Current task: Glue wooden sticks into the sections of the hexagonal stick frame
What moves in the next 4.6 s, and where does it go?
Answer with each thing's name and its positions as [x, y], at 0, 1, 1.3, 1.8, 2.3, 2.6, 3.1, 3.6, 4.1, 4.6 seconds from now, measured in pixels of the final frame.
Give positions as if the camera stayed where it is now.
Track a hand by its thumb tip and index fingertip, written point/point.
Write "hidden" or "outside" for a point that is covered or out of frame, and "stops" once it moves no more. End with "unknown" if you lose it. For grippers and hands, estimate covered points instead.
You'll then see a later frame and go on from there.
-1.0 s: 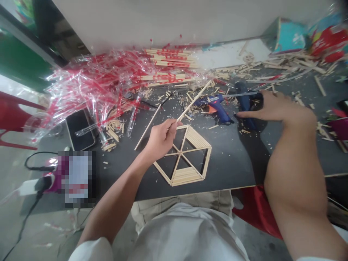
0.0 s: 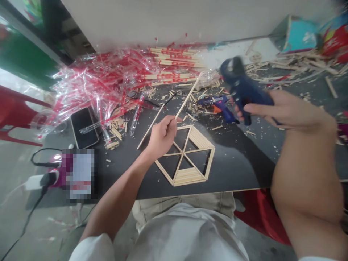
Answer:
dark blue cutting pliers: [246, 91] [219, 104] [208, 119] [199, 124] [196, 124] [196, 124] [197, 123] [198, 124] [196, 126] [195, 123]
long wooden stick: [186, 99] [185, 99] [184, 98] [186, 101] [185, 102] [185, 102] [189, 101] [190, 99] [190, 98] [193, 93]
left hand: [175, 121]/[180, 123] [173, 120]/[179, 122] [174, 120]/[178, 122] [175, 122]/[180, 127] [175, 122]/[179, 129] [175, 122]/[179, 129] [177, 123]/[181, 131] [178, 124]/[182, 126] stops
right hand: [238, 105]/[239, 110] [216, 118]/[215, 116] [208, 135]/[201, 127] [198, 136]/[196, 132] [197, 135]/[193, 126] [196, 136]/[191, 126] [197, 136]/[191, 125] [198, 136]/[191, 123] [196, 137]/[190, 121] [197, 134]/[188, 116]

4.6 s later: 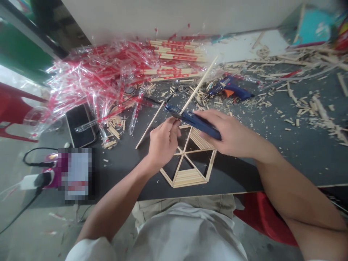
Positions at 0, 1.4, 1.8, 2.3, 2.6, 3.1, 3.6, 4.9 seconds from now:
dark blue cutting pliers: [197, 123] [195, 122] [192, 122] [190, 121] [187, 120] [202, 103] [200, 115] [206, 109]
long wooden stick: [196, 90] [194, 93] [191, 98] [187, 98] [186, 96] [181, 85] stops
short cut wooden stick piece: hidden hidden hidden hidden hidden [169, 116] [183, 129] [174, 130]
left hand: [175, 122]/[181, 125] [175, 123]/[181, 125] [176, 122]/[182, 129] [174, 121]/[178, 131] [171, 118]/[175, 128] [168, 118]/[172, 118] [184, 131]/[183, 130] [165, 119]/[165, 121]
right hand: [199, 134]/[190, 115] [194, 133]/[197, 129] [196, 128]/[206, 135] [192, 128]/[205, 136] [191, 124]/[204, 133] [205, 112]/[214, 123] [197, 122]/[209, 114] [187, 129]/[185, 133]

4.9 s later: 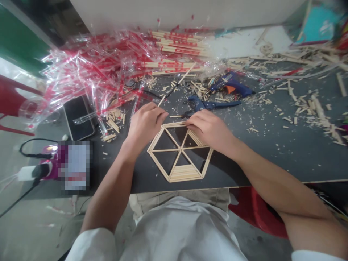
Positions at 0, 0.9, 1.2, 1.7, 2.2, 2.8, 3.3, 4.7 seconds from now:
blue hot glue gun with orange trigger: [231, 83] [231, 83] [231, 83] [231, 83] [231, 83] [233, 81] [231, 82] [221, 89]
short cut wooden stick piece: [174, 125] [183, 123] [184, 123] [184, 123] [176, 124] [181, 124] [179, 116] [167, 105]
left hand: [165, 113]/[165, 116] [179, 124]/[177, 128] [177, 124]/[176, 129] [179, 125]/[177, 129] [165, 118]/[166, 120] [180, 128]/[178, 125] [173, 118]/[174, 119] [169, 103]/[165, 106]
right hand: [188, 124]/[185, 128] [192, 119]/[186, 122] [191, 120]/[187, 122] [190, 120]/[186, 123] [189, 121]/[186, 124] [228, 90]/[227, 86] [227, 90]/[234, 82] [212, 103]/[218, 97]

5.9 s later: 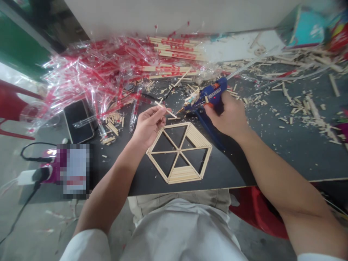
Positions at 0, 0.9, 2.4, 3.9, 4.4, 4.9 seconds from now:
blue hot glue gun with orange trigger: [212, 94] [218, 91] [236, 91] stops
short cut wooden stick piece: [166, 109] [175, 113] [177, 115] [170, 127] stops
left hand: [168, 108]/[165, 111] [172, 117]/[176, 115] [182, 121]/[177, 121] [160, 120]/[162, 121] stops
right hand: [204, 107]/[209, 100] [208, 103]/[215, 91] [198, 112]/[197, 112] [181, 126]/[178, 131] stops

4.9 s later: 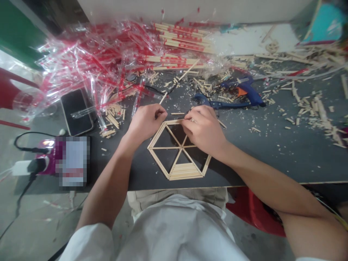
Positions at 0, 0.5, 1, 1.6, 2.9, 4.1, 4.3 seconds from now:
short cut wooden stick piece: [173, 122] [173, 122] [181, 121] [187, 119] stops
left hand: [165, 115]/[166, 117] [165, 115]/[166, 118] [174, 115]/[174, 117] [185, 123]/[186, 122] [185, 122]/[182, 126] [183, 122]/[184, 123] [183, 120]/[182, 120]
right hand: [184, 122]/[181, 128] [184, 122]/[179, 127] [194, 113]/[189, 115] [197, 116]/[193, 116] [193, 117]/[190, 119] [199, 110]/[202, 118] [201, 112]/[198, 116]

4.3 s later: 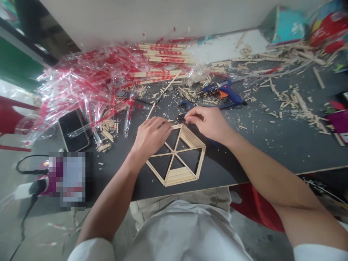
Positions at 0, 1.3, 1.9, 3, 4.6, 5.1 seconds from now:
hexagonal wooden stick frame: [174, 153] [174, 153] [174, 153] [174, 153] [173, 152] [135, 124]
short cut wooden stick piece: [176, 127] [168, 129] [168, 129] [168, 129] [173, 128] [169, 131]
left hand: [172, 128]/[171, 128] [157, 118]/[159, 120] [158, 120]/[159, 121] [157, 139]/[149, 138] [174, 124]/[172, 121] [175, 122]/[178, 122]
right hand: [187, 118]/[186, 122] [190, 110]/[191, 119] [198, 104]/[198, 109] [194, 110]/[189, 115] [187, 117]/[183, 118] [188, 116]/[187, 121]

